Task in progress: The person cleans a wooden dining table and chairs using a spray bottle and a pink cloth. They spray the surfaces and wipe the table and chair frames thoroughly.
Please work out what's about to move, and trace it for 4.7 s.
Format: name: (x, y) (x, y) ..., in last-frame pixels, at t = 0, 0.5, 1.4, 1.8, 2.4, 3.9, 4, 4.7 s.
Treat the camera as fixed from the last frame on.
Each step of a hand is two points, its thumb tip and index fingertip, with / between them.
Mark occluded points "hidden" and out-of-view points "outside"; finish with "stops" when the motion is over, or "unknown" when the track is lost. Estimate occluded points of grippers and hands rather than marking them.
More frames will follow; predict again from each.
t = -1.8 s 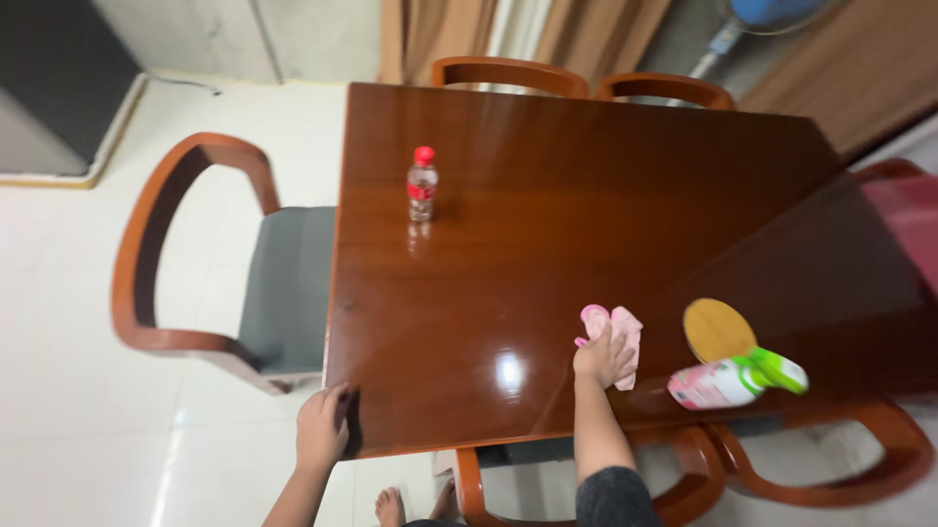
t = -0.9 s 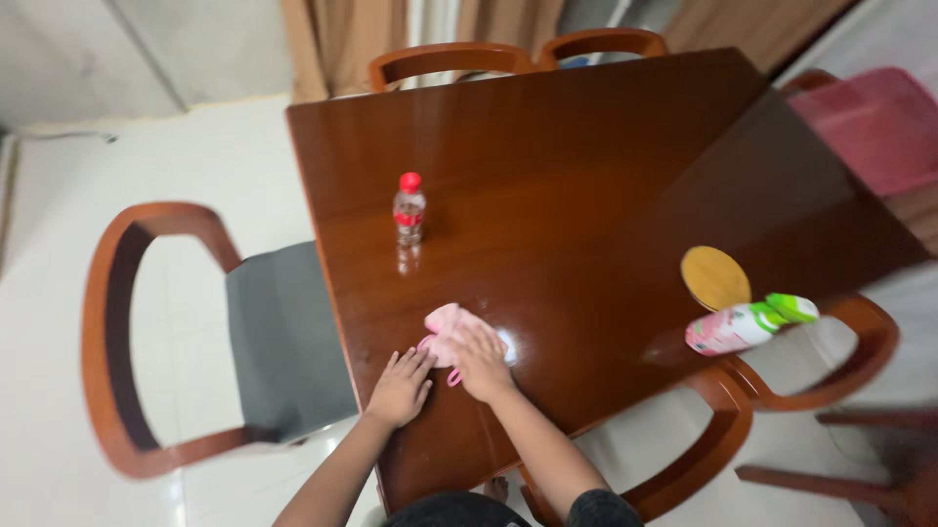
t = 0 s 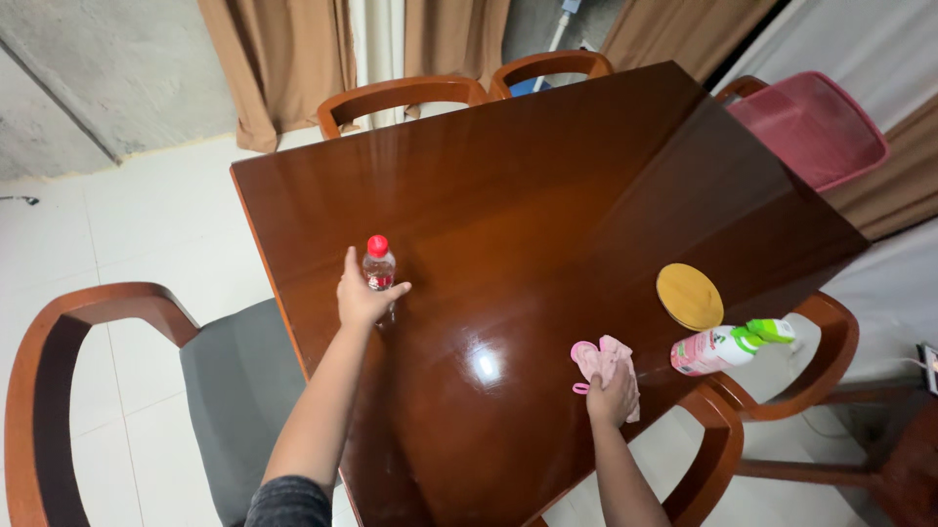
pink cloth: (607, 369) (560, 318) (435, 383) (597, 350) (432, 499) (479, 457) (474, 467) (421, 457)
clear plastic bottle with red cap: (380, 269) (343, 273) (386, 306) (394, 306) stops
left hand: (406, 288)/(345, 249) (361, 279)/(328, 259) (399, 317)/(370, 287) (407, 318)/(370, 288) (469, 423)/(456, 375) (500, 504)/(499, 460) (492, 515)/(488, 479) (449, 482)/(437, 439)
right hand: (598, 367)/(628, 351) (547, 323)/(566, 303) (448, 389)/(443, 378) (592, 365)/(605, 354) (434, 522)/(416, 506) (533, 426)/(533, 410) (538, 439)/(536, 423) (530, 454)/(528, 438)

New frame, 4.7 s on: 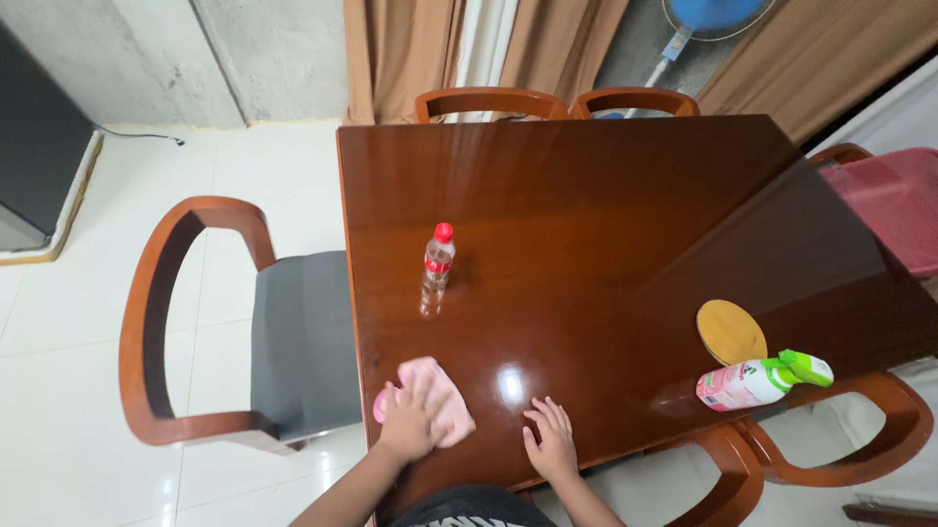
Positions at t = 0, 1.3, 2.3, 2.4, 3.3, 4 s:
pink cloth: (427, 401) (477, 399) (594, 406) (544, 414) (660, 420) (642, 440)
left hand: (446, 430)/(445, 391) (443, 404)/(431, 358) (438, 425)/(430, 378) (438, 425)/(429, 378) (445, 463)/(447, 417) (437, 459)/(436, 421)
right hand: (527, 429)/(529, 414) (455, 427)/(446, 398) (575, 411)/(580, 386) (521, 424)/(521, 406) (642, 416)/(660, 405) (687, 444)/(673, 443)

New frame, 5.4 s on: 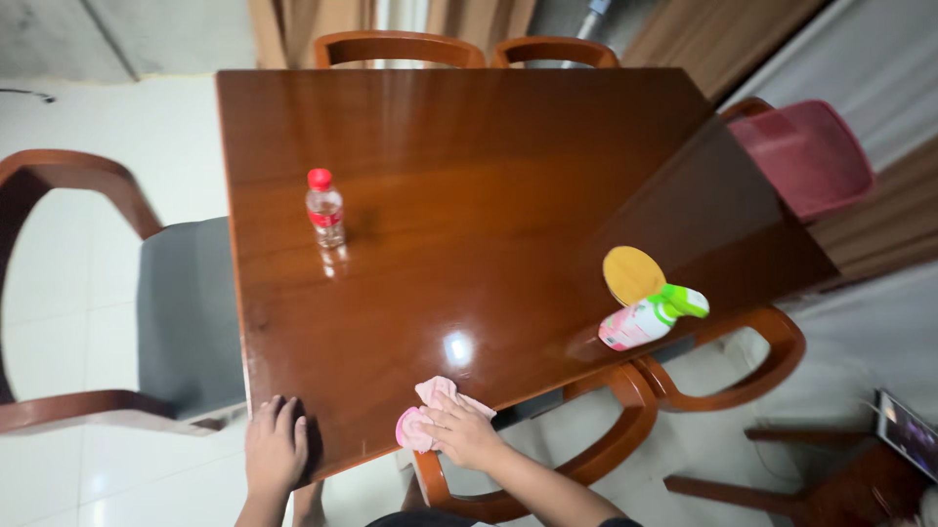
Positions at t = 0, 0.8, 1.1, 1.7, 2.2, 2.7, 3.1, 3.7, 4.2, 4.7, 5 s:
pink cloth: (440, 413) (285, 446) (285, 410) (264, 287) (272, 327) (268, 294) (267, 229) (260, 232) (255, 201) (255, 154) (251, 149)
left hand: (300, 419)/(291, 399) (193, 497)/(225, 452) (182, 478)/(210, 438) (65, 418)/(95, 388) outside outside/(2, 291) (84, 247)/(104, 242) (102, 211)/(125, 210) (89, 131)/(112, 131) (199, 140)/(233, 131) (208, 145)/(242, 137)
right hand: (440, 442)/(419, 425) (255, 476)/(254, 437) (261, 426)/(276, 382) (246, 302)/(243, 260) (253, 338)/(286, 313) (250, 301)/(276, 274) (246, 238)/(274, 215) (251, 235)/(278, 220) (241, 198)/(273, 189) (239, 155)/(268, 142) (228, 156)/(263, 143)

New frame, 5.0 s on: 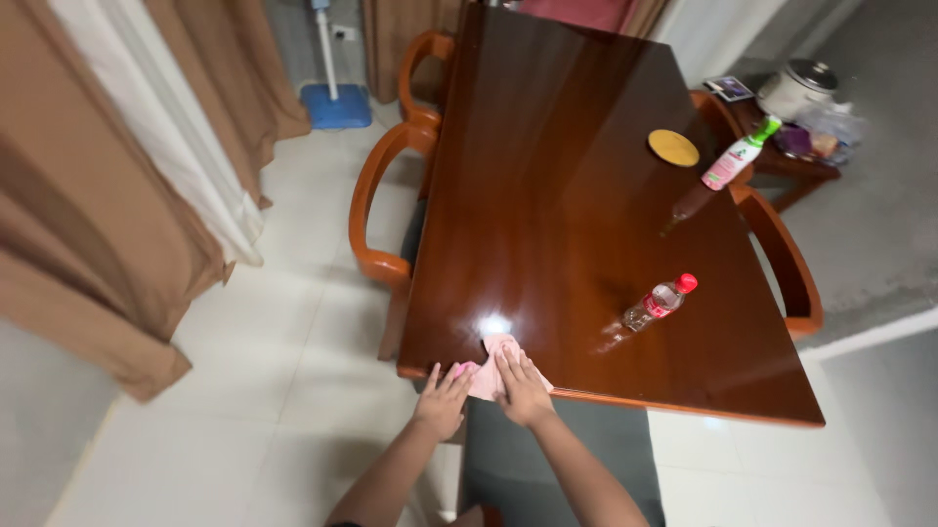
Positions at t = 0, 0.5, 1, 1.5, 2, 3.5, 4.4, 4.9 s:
pink cloth: (498, 367) (446, 361) (421, 353) (420, 336) (424, 312) (430, 213) (444, 175) (438, 198)
left hand: (461, 416)/(471, 375) (396, 403)/(415, 361) (382, 395)/(400, 350) (408, 356)/(419, 326) (405, 310)/(428, 300) (409, 220)/(422, 225) (420, 197)/(438, 193) (410, 209)/(445, 217)
right hand: (495, 395)/(497, 353) (437, 386)/(452, 347) (395, 376)/(417, 338) (395, 366)/(424, 329) (402, 323)/(430, 300) (420, 231)/(435, 207) (430, 184)/(449, 168) (421, 213)/(441, 193)

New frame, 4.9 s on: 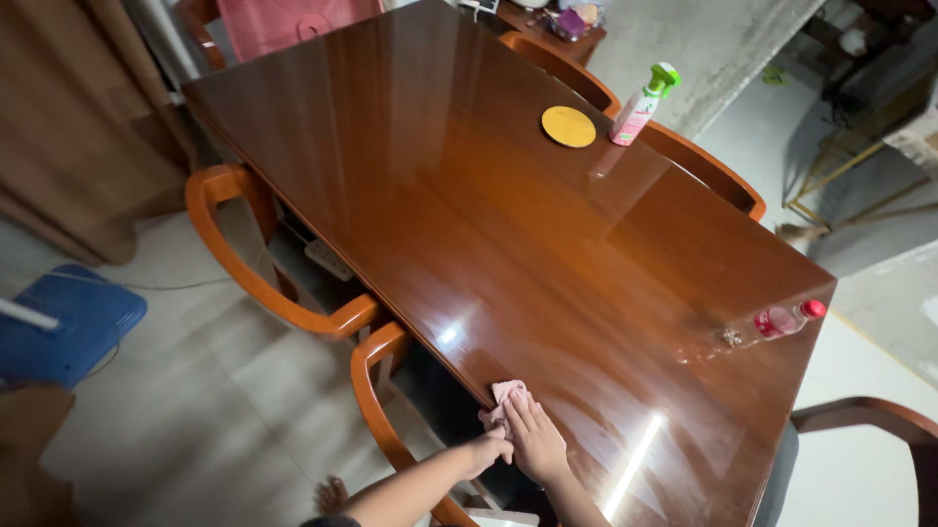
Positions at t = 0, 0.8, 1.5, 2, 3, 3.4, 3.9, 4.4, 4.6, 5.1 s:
pink cloth: (504, 403) (425, 317) (518, 417) (466, 364) (400, 299) (378, 274) (360, 253) (315, 217) (311, 211) (284, 183)
left hand: (512, 456)/(520, 407) (436, 366)/(430, 330) (529, 468)/(539, 427) (485, 399)/(479, 369) (396, 342)/(400, 307) (380, 305)/(385, 280) (350, 282)/(358, 261) (283, 248)/(300, 251) (271, 240)/(283, 241) (271, 215)/(284, 206)
right hand: (511, 438)/(510, 398) (421, 345)/(426, 313) (521, 451)/(522, 413) (466, 388)/(471, 357) (399, 322)/(409, 288) (373, 296)/(377, 265) (350, 277)/(357, 243) (309, 236)/(325, 201) (303, 227)/(320, 194) (271, 200)/(289, 167)

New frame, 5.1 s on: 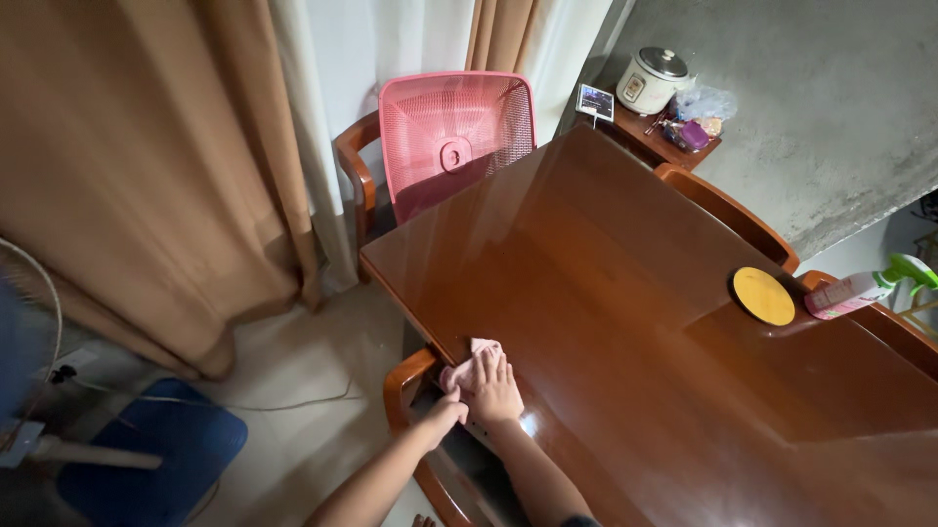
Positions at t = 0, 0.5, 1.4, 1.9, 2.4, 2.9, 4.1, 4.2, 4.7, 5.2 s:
pink cloth: (472, 366) (453, 341) (411, 296) (386, 275) (392, 264) (403, 255) (479, 196) (488, 195) (484, 208) (441, 238)
left hand: (467, 415)/(460, 383) (451, 378)/(451, 366) (425, 317)/(398, 304) (403, 274)/(367, 270) (400, 261)/(394, 242) (407, 254)/(413, 246) (487, 199)/(487, 193) (496, 195)/(496, 190) (488, 207)/(486, 209) (448, 249)/(458, 244)
right hand: (462, 391)/(482, 350) (442, 363)/(456, 327) (399, 310)/(421, 285) (390, 305)/(397, 277) (405, 278)/(416, 259) (423, 250)/(439, 237) (454, 240)/(468, 227) (454, 241)/(467, 228) (447, 244)/(466, 229) (424, 246)/(442, 223)

